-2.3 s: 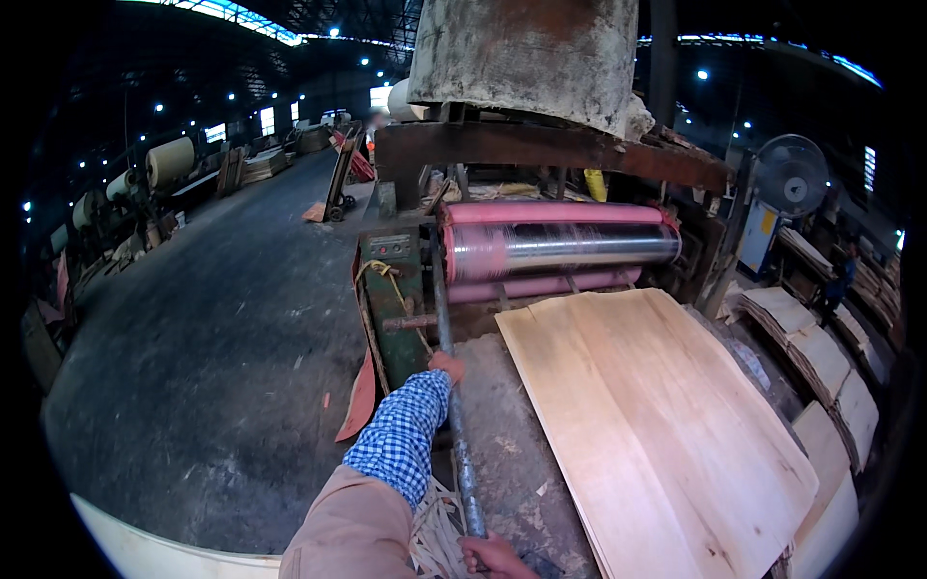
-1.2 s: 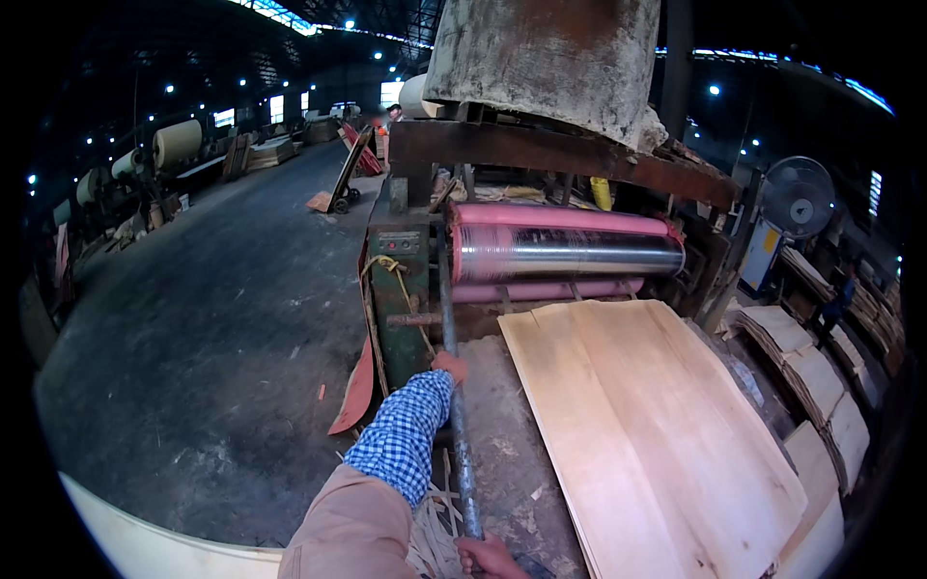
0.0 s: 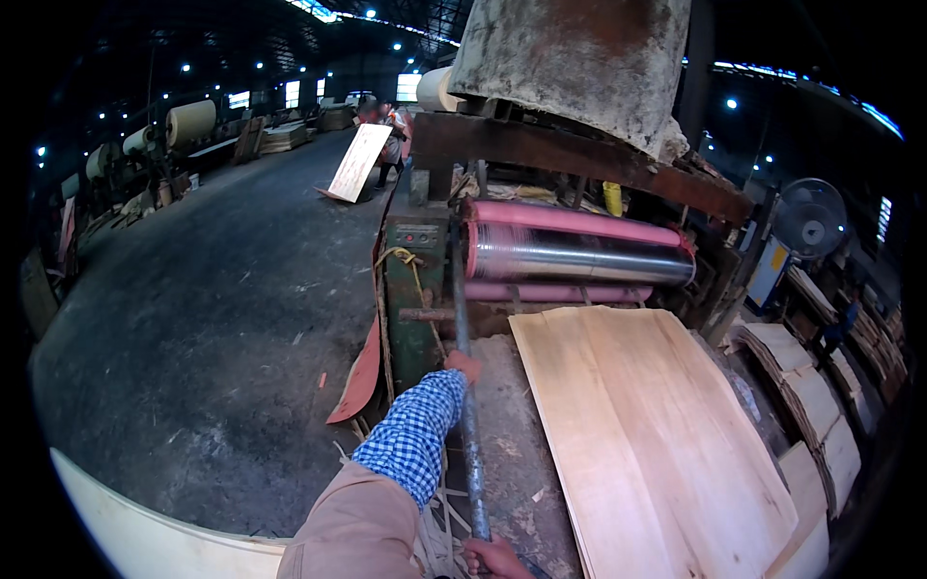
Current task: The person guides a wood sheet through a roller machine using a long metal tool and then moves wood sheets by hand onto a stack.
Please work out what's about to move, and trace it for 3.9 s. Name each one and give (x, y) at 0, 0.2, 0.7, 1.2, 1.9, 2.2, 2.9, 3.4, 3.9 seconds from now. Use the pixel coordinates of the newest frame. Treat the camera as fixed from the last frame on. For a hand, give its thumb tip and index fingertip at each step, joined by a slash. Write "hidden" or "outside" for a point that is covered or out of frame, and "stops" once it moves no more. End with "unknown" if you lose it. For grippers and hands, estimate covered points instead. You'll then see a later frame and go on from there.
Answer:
right hand: (468, 542)/(473, 551) (463, 540)/(467, 551) (472, 542)/(470, 552) (480, 547)/(480, 557) (472, 540)/(473, 551) (473, 545)/(475, 555) (470, 537)/(474, 545) (486, 552)/(483, 560) (471, 546)/(474, 556)

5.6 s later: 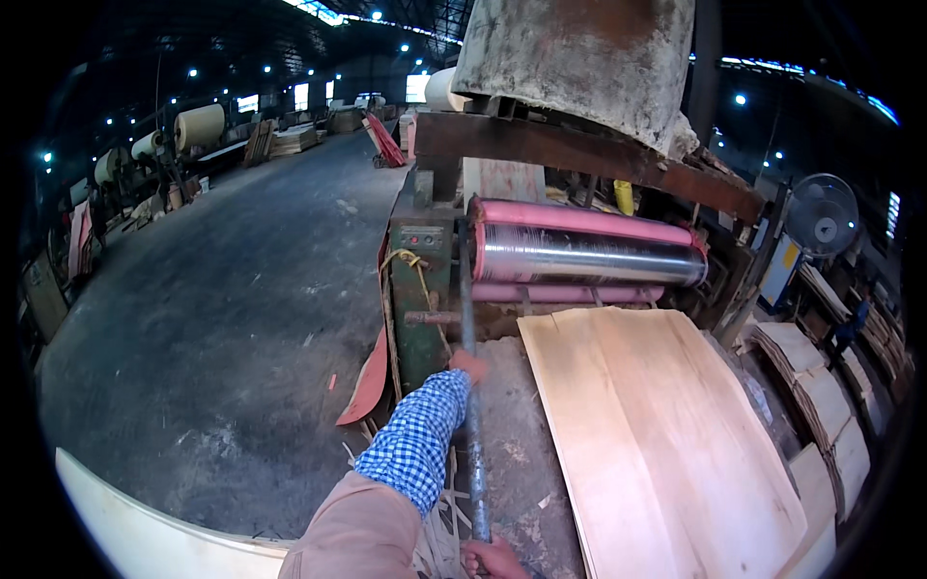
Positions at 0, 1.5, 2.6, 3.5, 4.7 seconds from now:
left hand: (480, 360)/(469, 359) (475, 365)/(464, 363) (479, 366)/(470, 364) (472, 364)/(465, 365) (489, 386)/(479, 382)
right hand: (469, 546)/(472, 554) (466, 549)/(469, 558) (472, 543)/(477, 556) (472, 545)/(474, 555) (489, 563)/(489, 568)

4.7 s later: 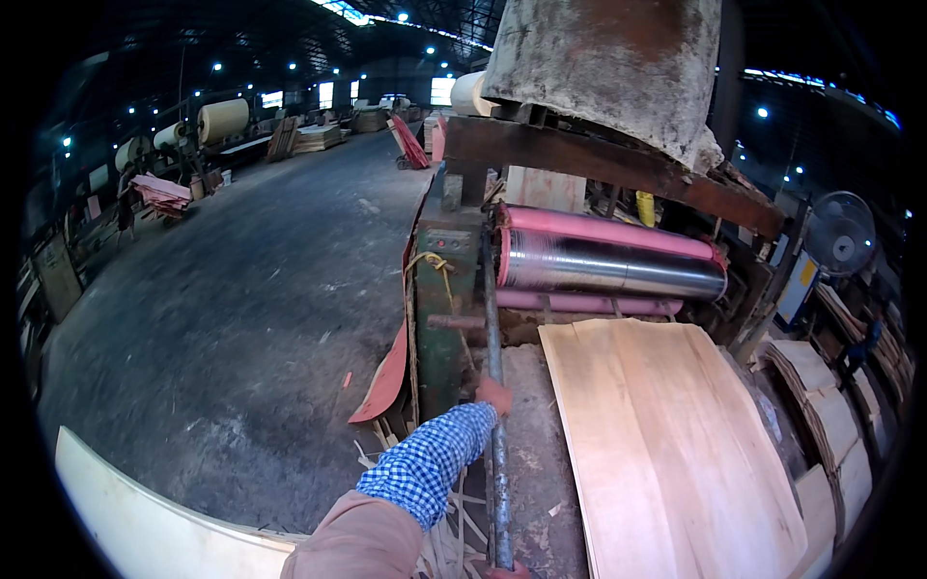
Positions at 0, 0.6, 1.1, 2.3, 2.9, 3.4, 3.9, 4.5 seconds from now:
left hand: (506, 392)/(496, 388) (492, 395)/(481, 389) (497, 376)/(485, 372) stops
right hand: (494, 568)/(493, 574) outside (481, 563)/(486, 573) (476, 559)/(479, 568) stops

